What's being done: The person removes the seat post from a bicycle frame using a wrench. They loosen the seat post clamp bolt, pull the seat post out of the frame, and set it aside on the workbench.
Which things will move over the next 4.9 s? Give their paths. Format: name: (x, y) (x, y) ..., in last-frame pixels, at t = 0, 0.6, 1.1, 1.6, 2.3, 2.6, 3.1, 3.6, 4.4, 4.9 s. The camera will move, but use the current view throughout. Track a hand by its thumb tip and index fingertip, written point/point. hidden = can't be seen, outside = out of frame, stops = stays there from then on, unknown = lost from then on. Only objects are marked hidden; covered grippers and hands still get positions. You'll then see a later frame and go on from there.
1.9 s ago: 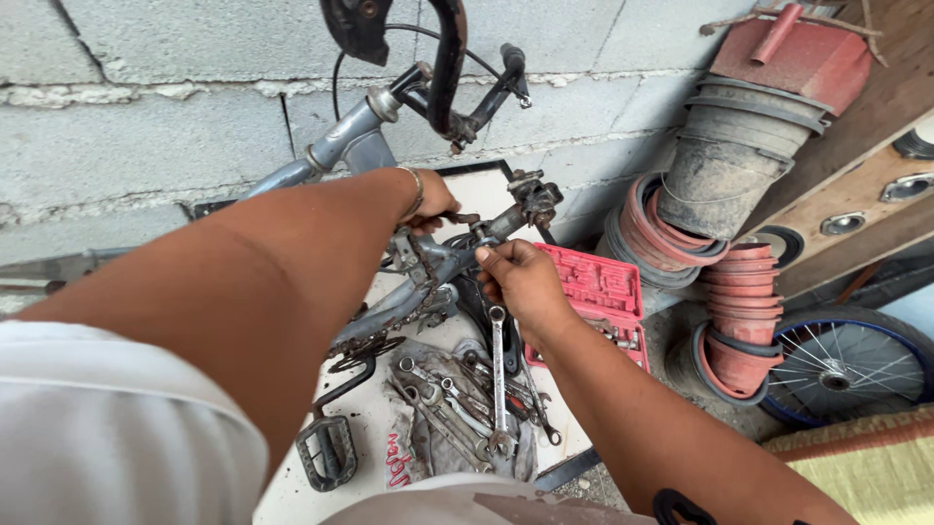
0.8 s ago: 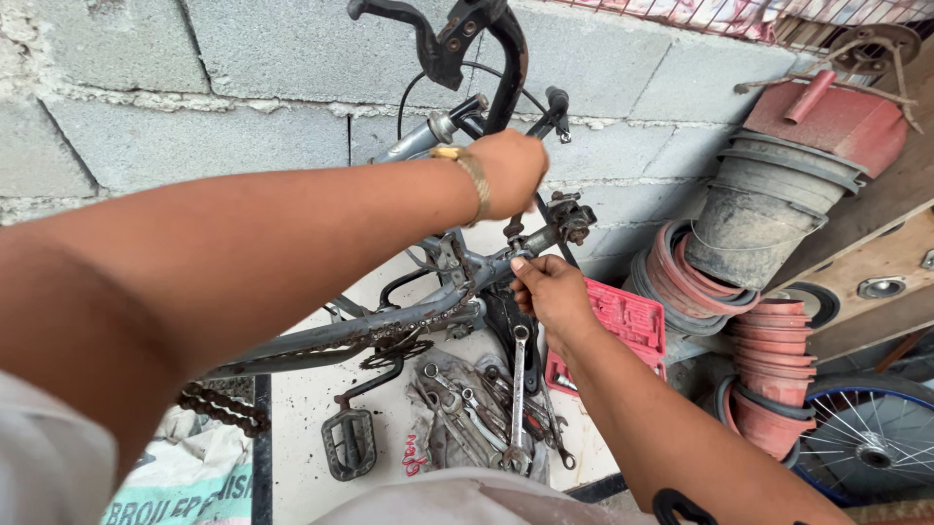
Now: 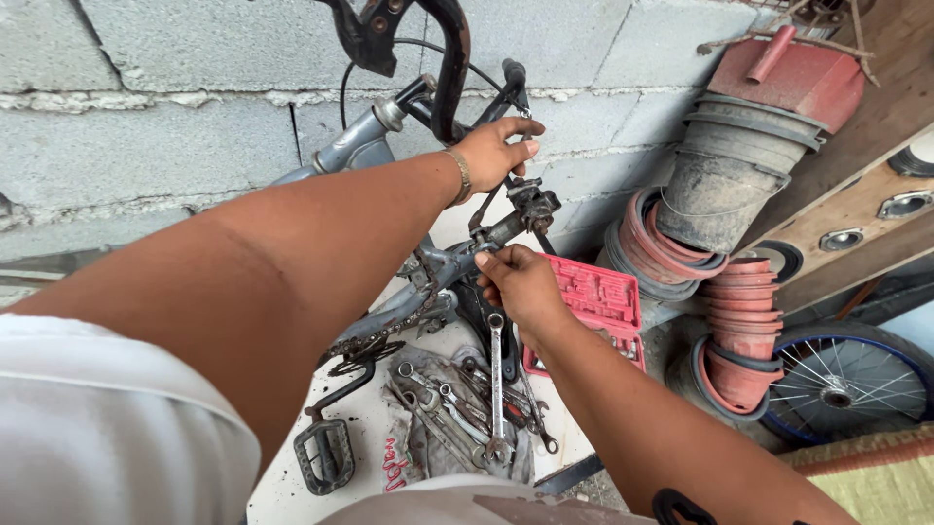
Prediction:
dark open-end wrench: (495, 190) (454, 223) (441, 217) (453, 210) (491, 201) (483, 215) (453, 225) (424, 213) hidden hidden
left hand: (534, 149)/(542, 137) (476, 211)/(478, 222) (422, 228)/(417, 219) (442, 210)/(415, 198) (550, 141)/(522, 170) (551, 159)/(544, 185) (467, 208)/(461, 224) (429, 199)/(416, 217) (478, 223)/(471, 234) (481, 218)/(449, 240)
right hand: (478, 255)/(484, 269) (477, 258)/(484, 270) (480, 255)/(485, 267) (478, 250)/(486, 266) (480, 255)/(486, 269) (480, 255)/(485, 270) (475, 256)/(480, 269) (478, 254)/(484, 269) (491, 239)/(476, 264) (477, 249)/(479, 262)

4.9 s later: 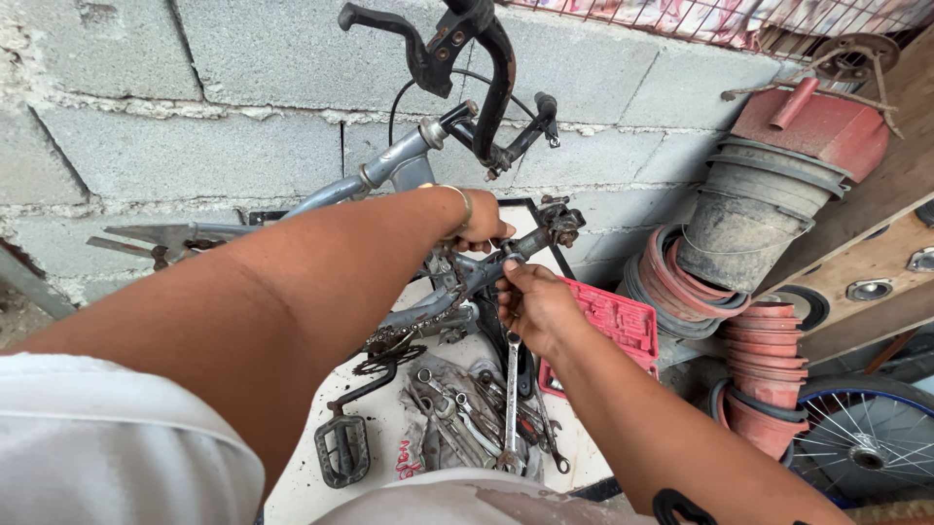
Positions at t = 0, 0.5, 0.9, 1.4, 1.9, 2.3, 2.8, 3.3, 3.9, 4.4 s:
metal clamp bolt with nut: (508, 252) (511, 255) (511, 257) (515, 253) (510, 253) (515, 251) (515, 252) (513, 258) (514, 292) (500, 380)
left hand: (515, 233)/(483, 251) (514, 228)/(483, 249) (519, 225)/(481, 249) (521, 226)/(484, 249) (519, 232)/(488, 252) (521, 229)/(487, 252) (522, 226)/(490, 250) (513, 221)/(486, 247) (518, 204)/(518, 231) (499, 381)/(499, 373)
right hand: (509, 261)/(511, 274) (522, 251)/(496, 268) (530, 254)/(499, 274) (530, 251)/(505, 268) (515, 252)/(511, 271) (528, 250)/(509, 266) (522, 251)/(513, 269) (521, 261)/(512, 275) (522, 307)/(511, 311) (508, 363)/(497, 355)

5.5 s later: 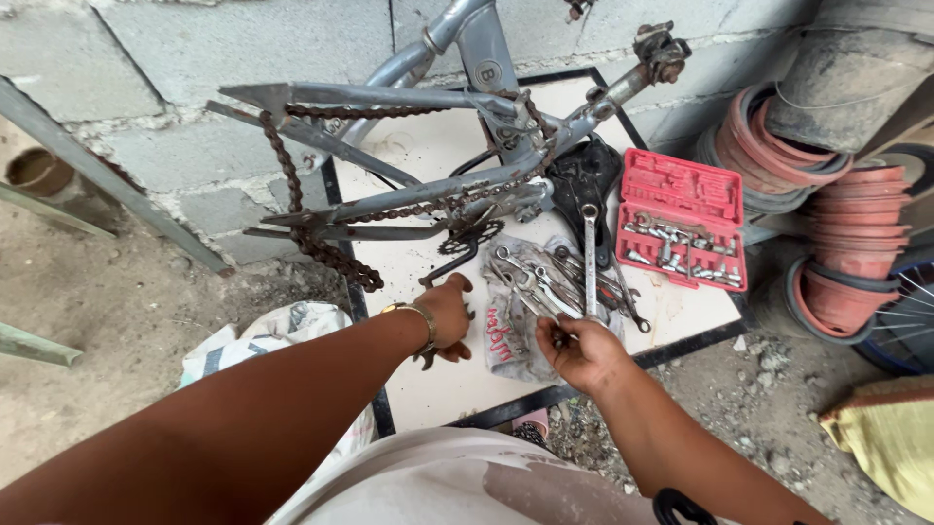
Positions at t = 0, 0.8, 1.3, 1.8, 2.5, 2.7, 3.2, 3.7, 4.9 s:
dark open-end wrench: (428, 354) (472, 285) (470, 307) (467, 337) stops
metal clamp bolt with nut: (560, 337) (577, 345) (511, 295) (508, 270) (525, 251) (526, 248) (555, 224) (588, 172) (674, 30)
left hand: (455, 330)/(470, 296) (478, 333)/(477, 316) (504, 284)/(511, 309) (500, 269)/(501, 275) (499, 256)/(501, 260) (504, 248)/(506, 255) (533, 221)/(542, 210) (575, 155)/(562, 173) (648, 35)/(645, 25)
right hand: (563, 322)/(558, 319) (581, 332)/(577, 324) (515, 298)/(512, 286) (514, 268)/(503, 257) (543, 244)/(540, 236) (540, 243)/(540, 234) (580, 217)/(580, 245) (615, 173)/(617, 175) (708, 30)/(698, 17)

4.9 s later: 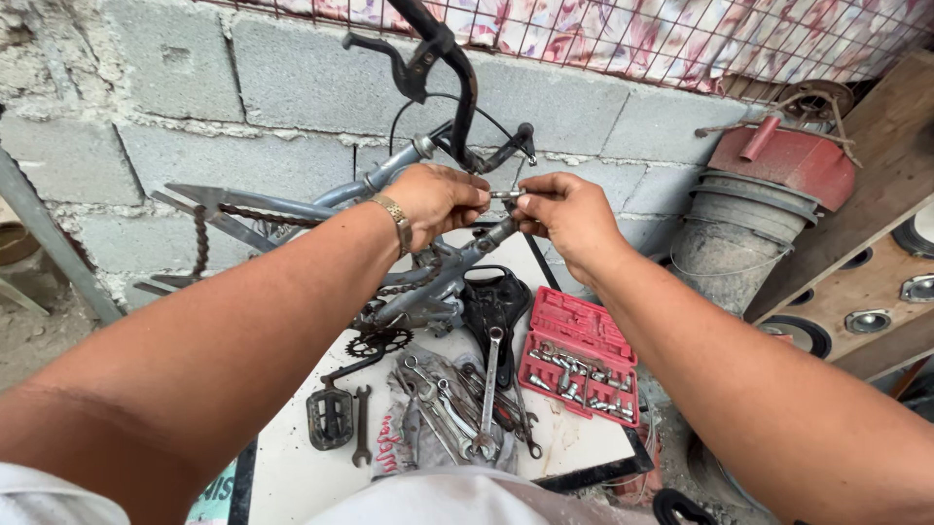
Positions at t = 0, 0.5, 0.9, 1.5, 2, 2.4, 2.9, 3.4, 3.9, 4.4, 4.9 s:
metal clamp bolt with nut: (505, 194) (516, 199) (502, 199) (480, 183) (488, 176) (500, 183) (489, 178) (492, 181) stops
left hand: (485, 195)/(490, 189) (493, 203)/(498, 191) (478, 196)/(478, 194) (456, 176)/(462, 179) (462, 167)/(464, 168) (475, 174)/(479, 168) (473, 179)/(477, 148) (480, 170)/(476, 188) (488, 187)/(490, 149) (486, 166)/(484, 186) (494, 194)/(493, 153)
right hand: (524, 197)/(522, 188) (533, 182)/(537, 215) (521, 173)/(518, 218) (502, 178)/(500, 181) (510, 179)/(504, 170) (532, 158)/(509, 198) (519, 165)/(505, 193) (514, 168)/(505, 194) (517, 165)/(505, 192) (522, 167)/(509, 193) (527, 168)/(512, 194)

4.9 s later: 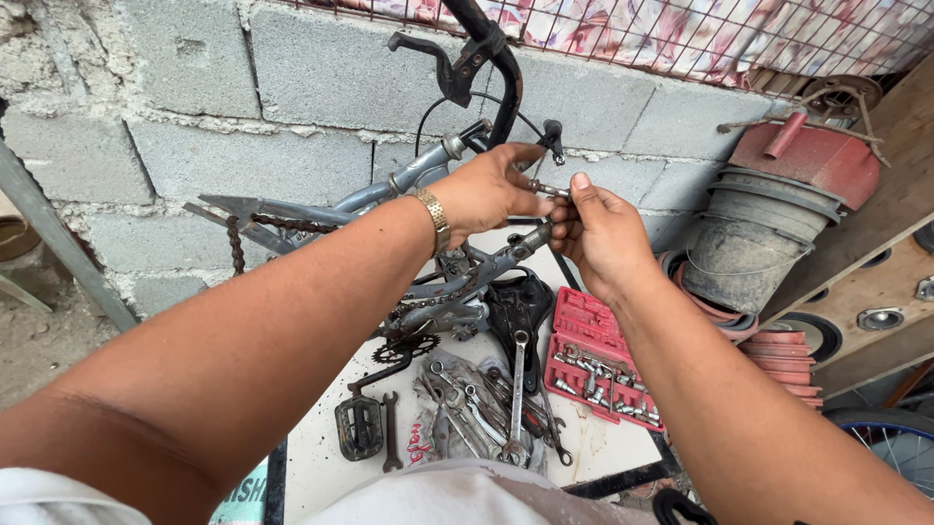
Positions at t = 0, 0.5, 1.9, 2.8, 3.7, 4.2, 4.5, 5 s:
metal clamp bolt with nut: (550, 190) (541, 191) (543, 206) (527, 213) (500, 215) (507, 211) (505, 212) (513, 218)
left hand: (552, 204)/(546, 160) (535, 177)/(529, 192) (524, 199)/(530, 195) (514, 211)/(512, 199) (490, 202)/(488, 196) (499, 197)/(494, 197) (503, 197)/(493, 211) (509, 201)/(497, 218)
right hand: (581, 176)/(564, 201) (570, 190)/(564, 176) (564, 184)/(550, 210) (545, 196)/(535, 220) (515, 193)/(504, 217) (521, 195)/(507, 216) (519, 206)/(514, 217) (527, 211)/(522, 221)

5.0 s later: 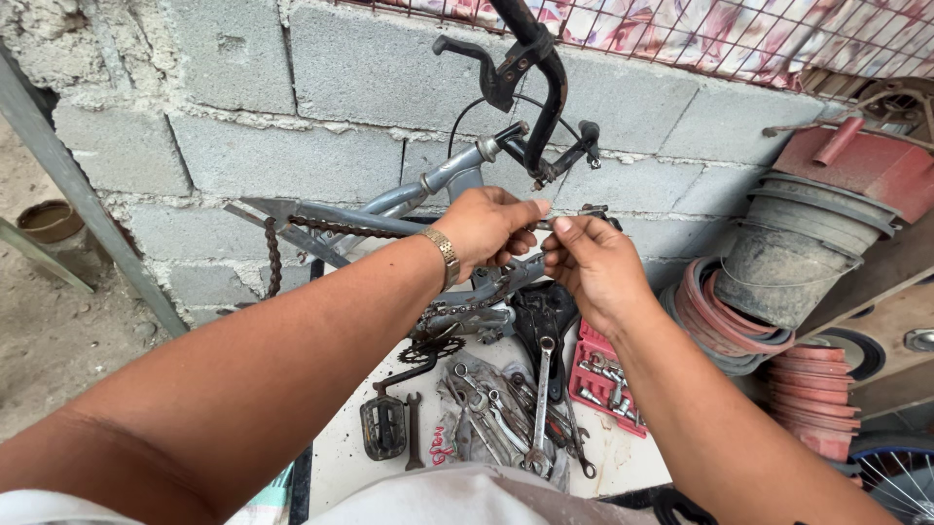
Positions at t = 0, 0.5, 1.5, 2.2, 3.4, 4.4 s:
metal clamp bolt with nut: (546, 225) (549, 224) (556, 239) (548, 265) (521, 308) (544, 292)
left hand: (543, 208)/(530, 224) (545, 220)/(525, 222) (553, 233)/(539, 239) (542, 268)/(528, 261) (521, 299)/(517, 312) (538, 292)/(526, 291)
right hand: (562, 219)/(555, 228) (561, 206)/(546, 237) (567, 225)/(552, 248) (561, 255)/(552, 271) (534, 297)/(519, 306) (554, 269)/(543, 301)

